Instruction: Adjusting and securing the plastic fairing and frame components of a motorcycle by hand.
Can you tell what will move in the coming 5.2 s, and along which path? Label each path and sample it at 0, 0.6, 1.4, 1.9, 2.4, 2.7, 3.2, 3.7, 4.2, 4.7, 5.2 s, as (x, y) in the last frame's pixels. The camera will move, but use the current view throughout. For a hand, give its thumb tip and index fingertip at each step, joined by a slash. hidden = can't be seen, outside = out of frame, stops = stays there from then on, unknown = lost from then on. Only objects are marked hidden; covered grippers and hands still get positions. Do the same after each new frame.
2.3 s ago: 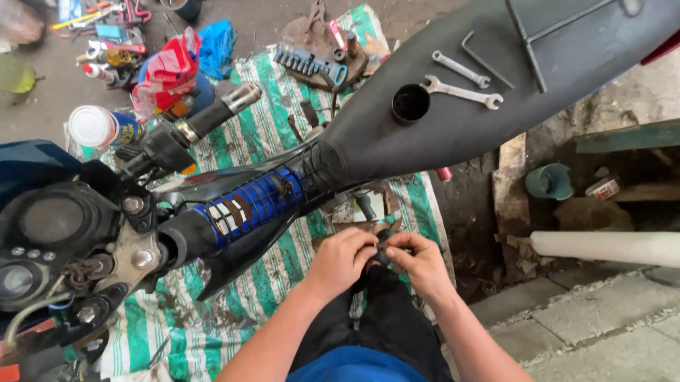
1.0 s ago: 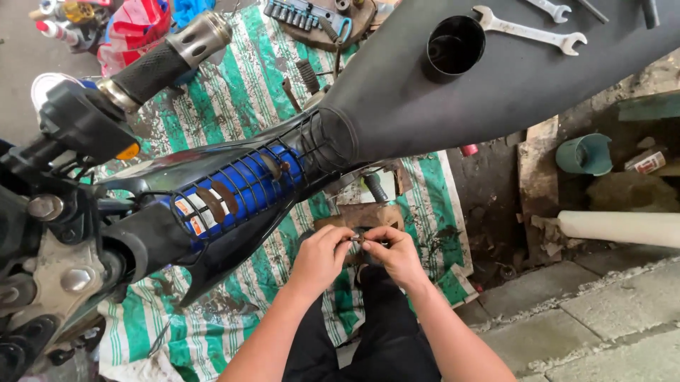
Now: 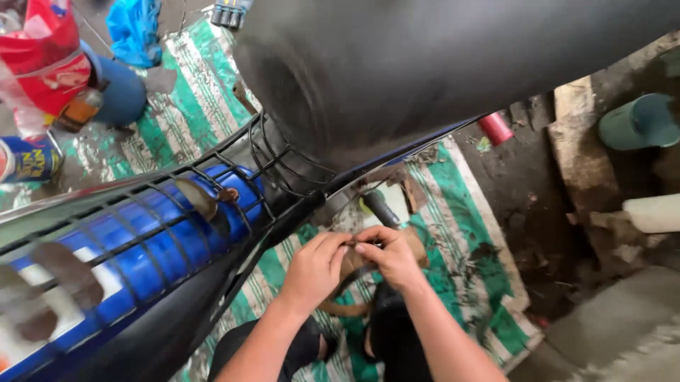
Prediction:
small rusty bolt: (352, 243) (343, 230) (323, 246) (352, 207) (352, 202) (348, 201) (338, 190) stops
black plastic side fairing: (149, 334) (149, 334) (149, 334) (184, 303) (187, 296) (187, 289) (190, 287) (191, 286) (188, 287) (185, 289) (177, 284)
small metal socket: hidden hidden (351, 238) hidden hidden hidden (369, 202) (368, 203) stops
left hand: (346, 244)/(351, 237) (334, 229)/(333, 228) (310, 245)/(310, 247) (307, 217)/(315, 212) (312, 215)/(316, 207) (313, 206)/(321, 200) (311, 200)/(326, 205) (313, 203)/(327, 204) (310, 209)/(317, 206) (312, 208)/(315, 203) (296, 219)/(313, 199)
right hand: (357, 247)/(360, 237) (353, 236)/(354, 230) (336, 248)/(335, 242) (358, 212)/(360, 205) (359, 210)/(361, 202) (355, 209)/(358, 200) (345, 200)/(349, 193) (344, 201)/(348, 194) stops

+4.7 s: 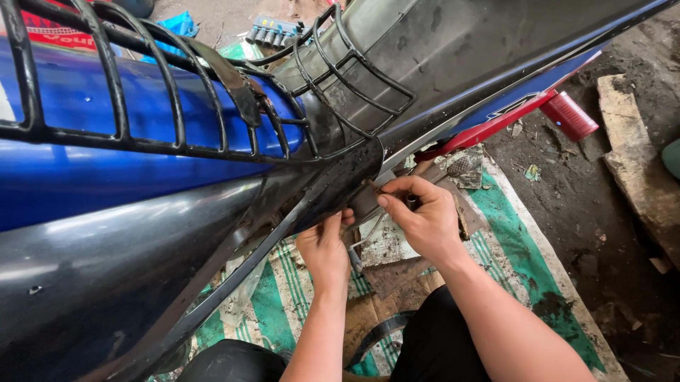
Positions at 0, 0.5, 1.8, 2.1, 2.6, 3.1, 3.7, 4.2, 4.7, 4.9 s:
small metal socket: (411, 202) (411, 203) (415, 210) (412, 208) (403, 206) (402, 205) (402, 211) (397, 210) stops
left hand: (337, 209)/(341, 204) (317, 227)/(338, 203) (280, 245)/(348, 190) (280, 243)/(345, 184) (286, 244)/(345, 185) (284, 237)/(346, 182) (293, 226)/(358, 186) (300, 223)/(357, 186) (312, 220)/(358, 185) (312, 220)/(359, 186)

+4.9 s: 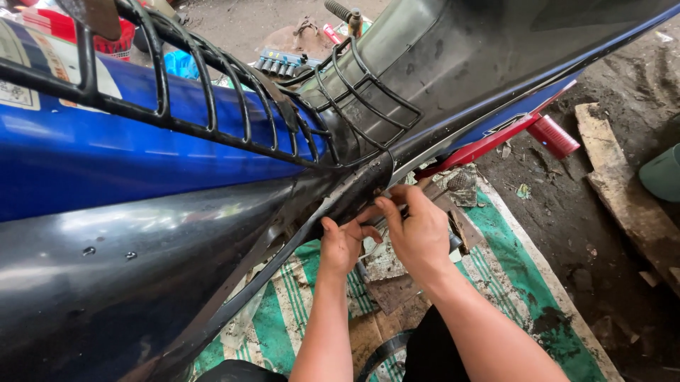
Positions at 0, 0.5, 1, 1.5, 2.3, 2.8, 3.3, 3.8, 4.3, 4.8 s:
left hand: (320, 225)/(364, 194) (354, 212)/(374, 212) (352, 219)/(365, 205) (352, 222)/(365, 207) (352, 222)/(371, 214) (352, 219)/(371, 211) (350, 220)/(371, 211) (349, 221)/(372, 211) (349, 221)/(366, 210) (352, 215)/(368, 204)
right hand: (379, 199)/(391, 196) (376, 202)/(385, 198) (379, 199)/(386, 203) (377, 202)/(390, 209) (378, 205)/(392, 205) (375, 203)/(392, 210) (380, 205)/(393, 203) (382, 201)/(391, 211) (379, 204)/(390, 204) (381, 200)/(393, 209)

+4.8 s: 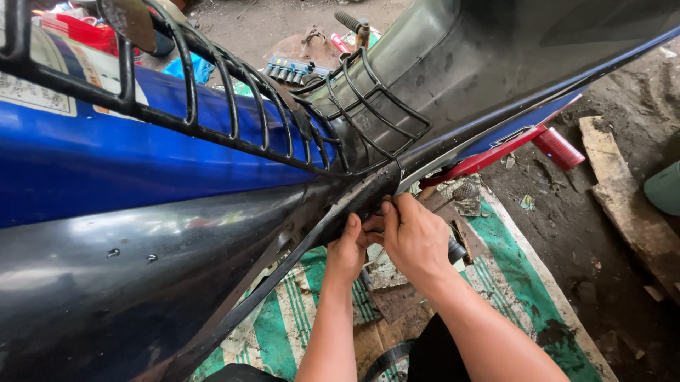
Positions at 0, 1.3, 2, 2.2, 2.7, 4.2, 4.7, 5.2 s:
black plastic side fairing: (178, 267) (173, 277) (177, 277) (177, 276) (178, 274) (151, 237) stops
left hand: (357, 219)/(373, 208) (350, 217)/(369, 202) (350, 219)/(366, 205) (355, 220)/(367, 206) (353, 222)/(365, 209) (394, 279)/(403, 270) outside outside
right hand: (386, 206)/(397, 215) (383, 210)/(398, 213) (384, 209)/(397, 217) (386, 207)/(398, 216) (385, 206)/(396, 212) (413, 249)/(440, 202) unknown

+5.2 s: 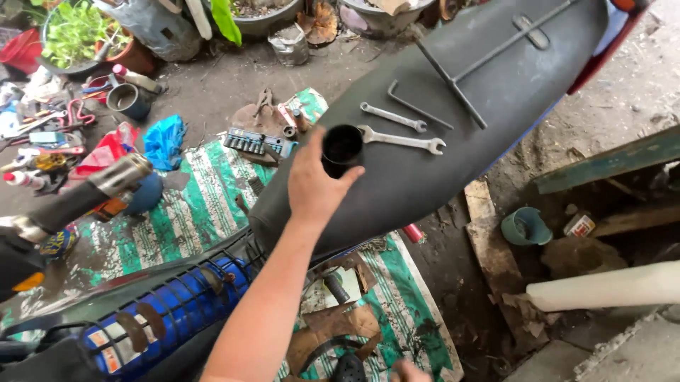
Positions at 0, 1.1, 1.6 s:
black plastic cup: (341, 150) (346, 171) (343, 175)
left hand: (361, 174)/(320, 131) (348, 183)/(340, 146) (346, 185)/(338, 147)
right hand: (392, 367)/(389, 362) (355, 174)/(352, 178) (351, 173)/(352, 182)

